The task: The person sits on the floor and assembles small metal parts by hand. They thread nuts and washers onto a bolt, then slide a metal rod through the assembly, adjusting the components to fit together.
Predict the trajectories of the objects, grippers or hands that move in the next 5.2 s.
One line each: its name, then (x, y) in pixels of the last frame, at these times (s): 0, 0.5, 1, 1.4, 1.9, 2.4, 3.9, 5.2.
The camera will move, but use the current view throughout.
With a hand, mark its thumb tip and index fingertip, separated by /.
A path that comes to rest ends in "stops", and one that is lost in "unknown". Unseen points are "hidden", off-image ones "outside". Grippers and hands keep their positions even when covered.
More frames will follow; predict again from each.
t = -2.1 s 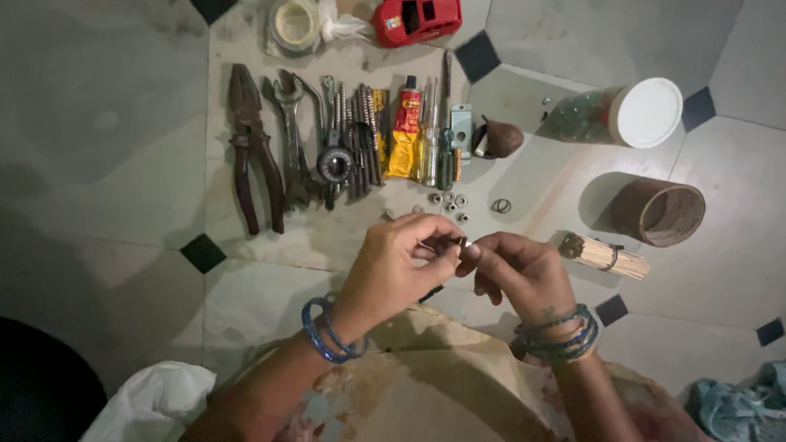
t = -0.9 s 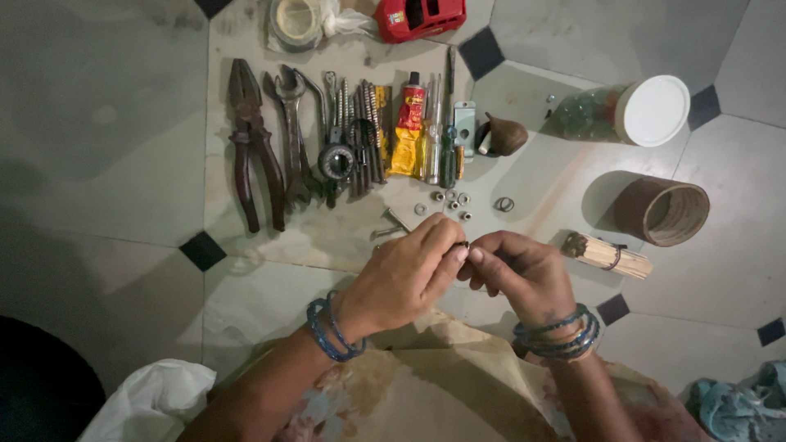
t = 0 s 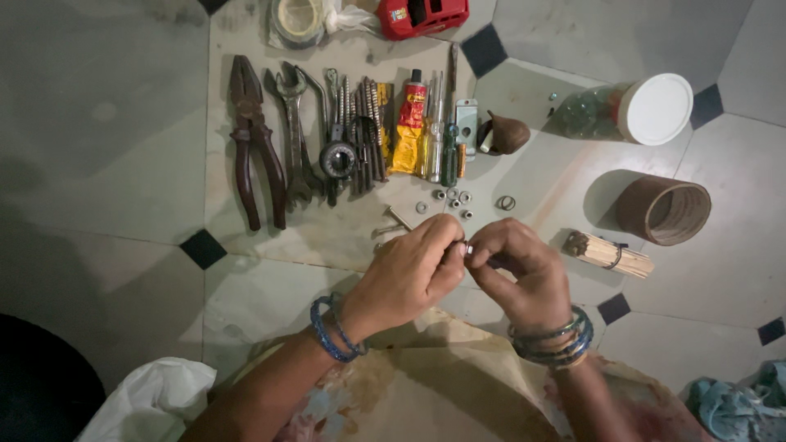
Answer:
long steel bolt: (483, 255) (481, 253) (481, 250) (481, 249) (483, 250) (481, 254) (490, 247) (508, 241)
left hand: (459, 253)/(453, 241) (455, 243)/(449, 238) (457, 241)/(453, 234) (458, 242)/(452, 233) (453, 237)/(450, 229) (453, 231)/(441, 246) (458, 254)/(461, 238) (467, 251)/(468, 231)
right hand: (475, 262)/(479, 256) (473, 264)/(475, 254) (474, 261)/(480, 249) (474, 256)/(479, 251) (479, 258)/(483, 235) (472, 262)/(476, 253) (478, 257)/(480, 241) (515, 241)/(506, 232)

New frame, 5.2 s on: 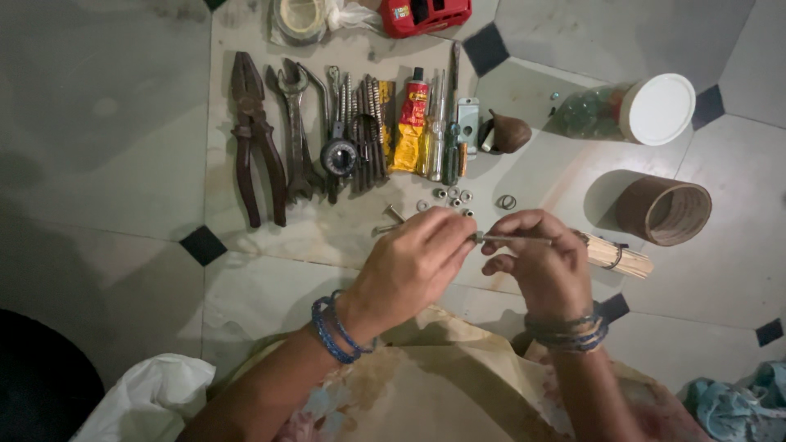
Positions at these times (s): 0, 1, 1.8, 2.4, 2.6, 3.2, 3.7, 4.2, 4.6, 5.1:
long steel bolt: (511, 238) (483, 255) (489, 260) (483, 251) (478, 252) (485, 253) (488, 253) (480, 248) stops
small steel hex nut: (479, 237) hidden (468, 249) hidden hidden hidden hidden hidden hidden hidden
left hand: (469, 248)/(471, 228) (448, 255)/(452, 243) (467, 248)/(459, 250) (456, 259)/(463, 249) (449, 258)/(460, 249) (463, 262)/(469, 246) (450, 260)/(450, 252) (455, 257)/(460, 247) stops
right hand: (517, 239)/(508, 229) (470, 260)/(474, 242) (477, 267)/(482, 248) (490, 247)/(477, 260) (485, 247)/(476, 258) (487, 250)/(472, 260) (473, 261)/(473, 248) (486, 245)/(478, 248) (478, 252)/(473, 246) (480, 245)/(474, 244)

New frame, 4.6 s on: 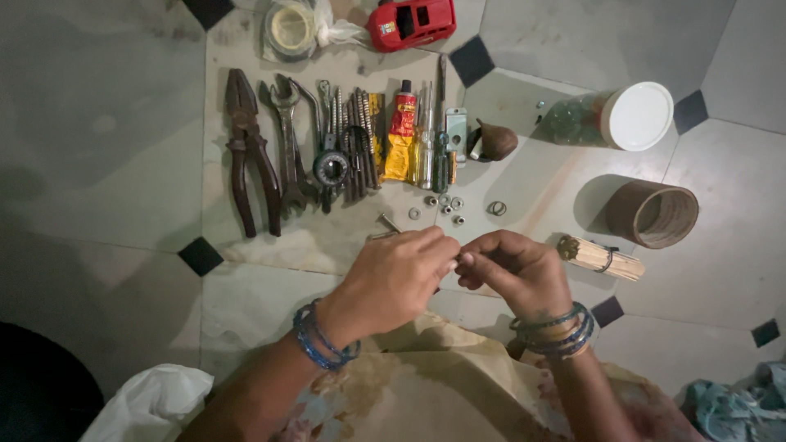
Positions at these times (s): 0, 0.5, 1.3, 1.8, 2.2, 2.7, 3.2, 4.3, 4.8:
long steel bolt: (467, 259) (468, 255) (470, 250) (456, 226) (460, 227) (459, 226) (455, 228) stops
small steel hex nut: hidden hidden (455, 249) (453, 228) (451, 229) (452, 227) (452, 228) (458, 228) (459, 232)
left hand: (450, 267)/(448, 261) (452, 265)/(450, 256) (441, 257)/(441, 250) (435, 240)/(431, 233) (432, 240)/(430, 233) (431, 237)/(426, 233) (429, 238)/(426, 234) stops
right hand: (472, 260)/(467, 254) (474, 252)/(469, 252) (483, 261)/(475, 241) (489, 252)/(471, 224) (489, 256)/(457, 232) (494, 253)/(475, 228) (492, 257)/(468, 255) (499, 253)/(474, 219) (494, 254)/(477, 257)

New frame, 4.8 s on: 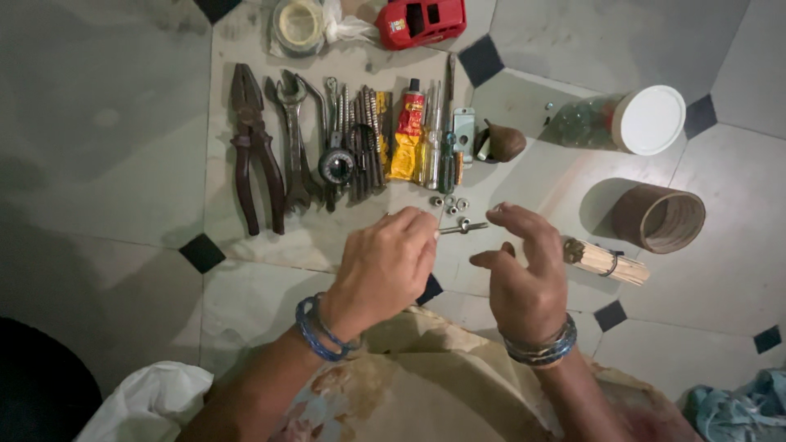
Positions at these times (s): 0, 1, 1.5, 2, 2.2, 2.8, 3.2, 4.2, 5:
small steel hex nut: (464, 227) (470, 220) (470, 220) (474, 216) (477, 217) (481, 215) (484, 213) (481, 215) (479, 227)
right hand: (499, 250)/(482, 253) (500, 247)/(483, 245) (503, 250)/(475, 220) (507, 245)/(486, 217) (502, 243)/(478, 239) (509, 243)/(487, 230) (516, 239)/(502, 219) (523, 240)/(505, 217) (511, 236)/(488, 219)

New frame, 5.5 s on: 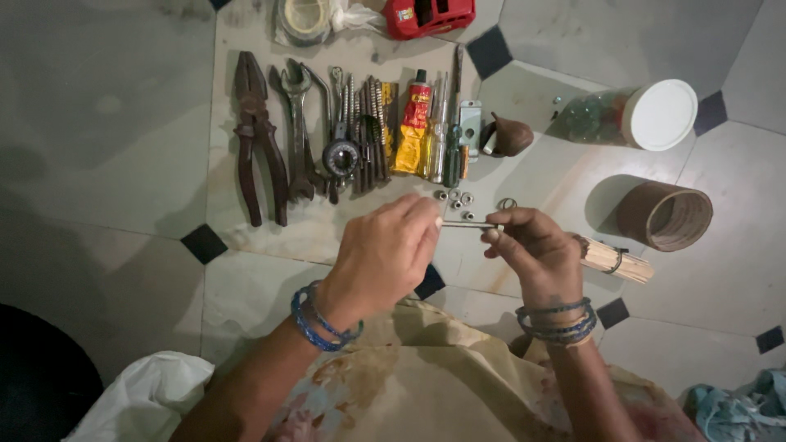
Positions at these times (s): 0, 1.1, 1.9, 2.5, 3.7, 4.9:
long steel bolt: (467, 225) (451, 217) (438, 230) (438, 206) (424, 188) (414, 181)
small steel hex nut: (499, 227) (477, 221) (465, 234) (494, 221) (478, 221) hidden
left hand: (433, 225)/(433, 219) (431, 223)/(436, 200) (453, 233)/(453, 222) (420, 210)/(424, 197) (387, 221)/(400, 212) (375, 210)/(385, 197)
right hand: (498, 236)/(496, 221) (477, 235)/(473, 210) (470, 236)/(466, 227) (496, 228)/(501, 216) (487, 228)/(480, 215) (442, 260)/(449, 245)

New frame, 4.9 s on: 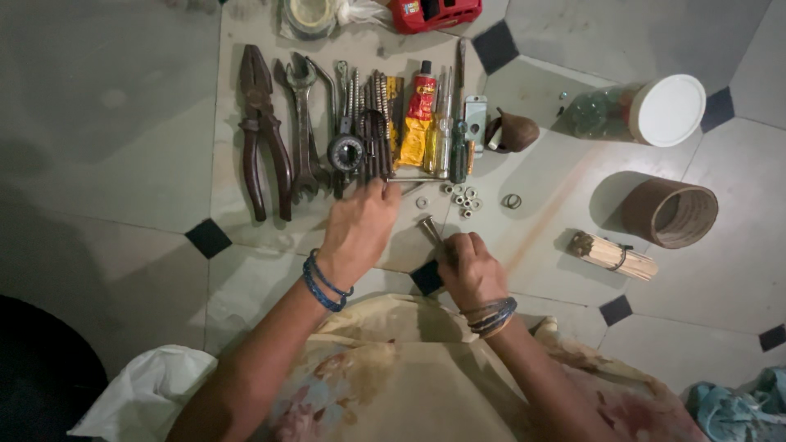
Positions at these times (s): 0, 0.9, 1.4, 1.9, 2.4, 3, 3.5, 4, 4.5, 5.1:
long steel bolt: (415, 179) (393, 192) (393, 192) (393, 192) (393, 192) (393, 192) (393, 192) (393, 192) (393, 192) hidden
steel bolt with flat head: (434, 235) (417, 217) (407, 207) (418, 193) (390, 209) (418, 182) (431, 182) (438, 194) (431, 196) (453, 192)
thin steel bolt: hidden (392, 258) (378, 257) (378, 257) (378, 257) (401, 219) (424, 226) stops
left hand: (376, 208)/(386, 195) (395, 198)/(402, 175) (394, 194)/(402, 184) (405, 192)/(408, 187) (367, 208)/(384, 210) (379, 187)/(402, 178) (399, 195)/(420, 180) (406, 201)/(425, 194) (406, 203)/(422, 192) (427, 198)/(440, 186)
right hand: (443, 258)/(450, 244) (421, 274)/(425, 265) (430, 257)/(425, 239) (516, 214)/(520, 202) (414, 283)/(406, 266) (418, 273)/(411, 244) (471, 241)/(459, 209) (447, 244)/(449, 197) (453, 243)/(449, 210) (479, 242)/(467, 221)

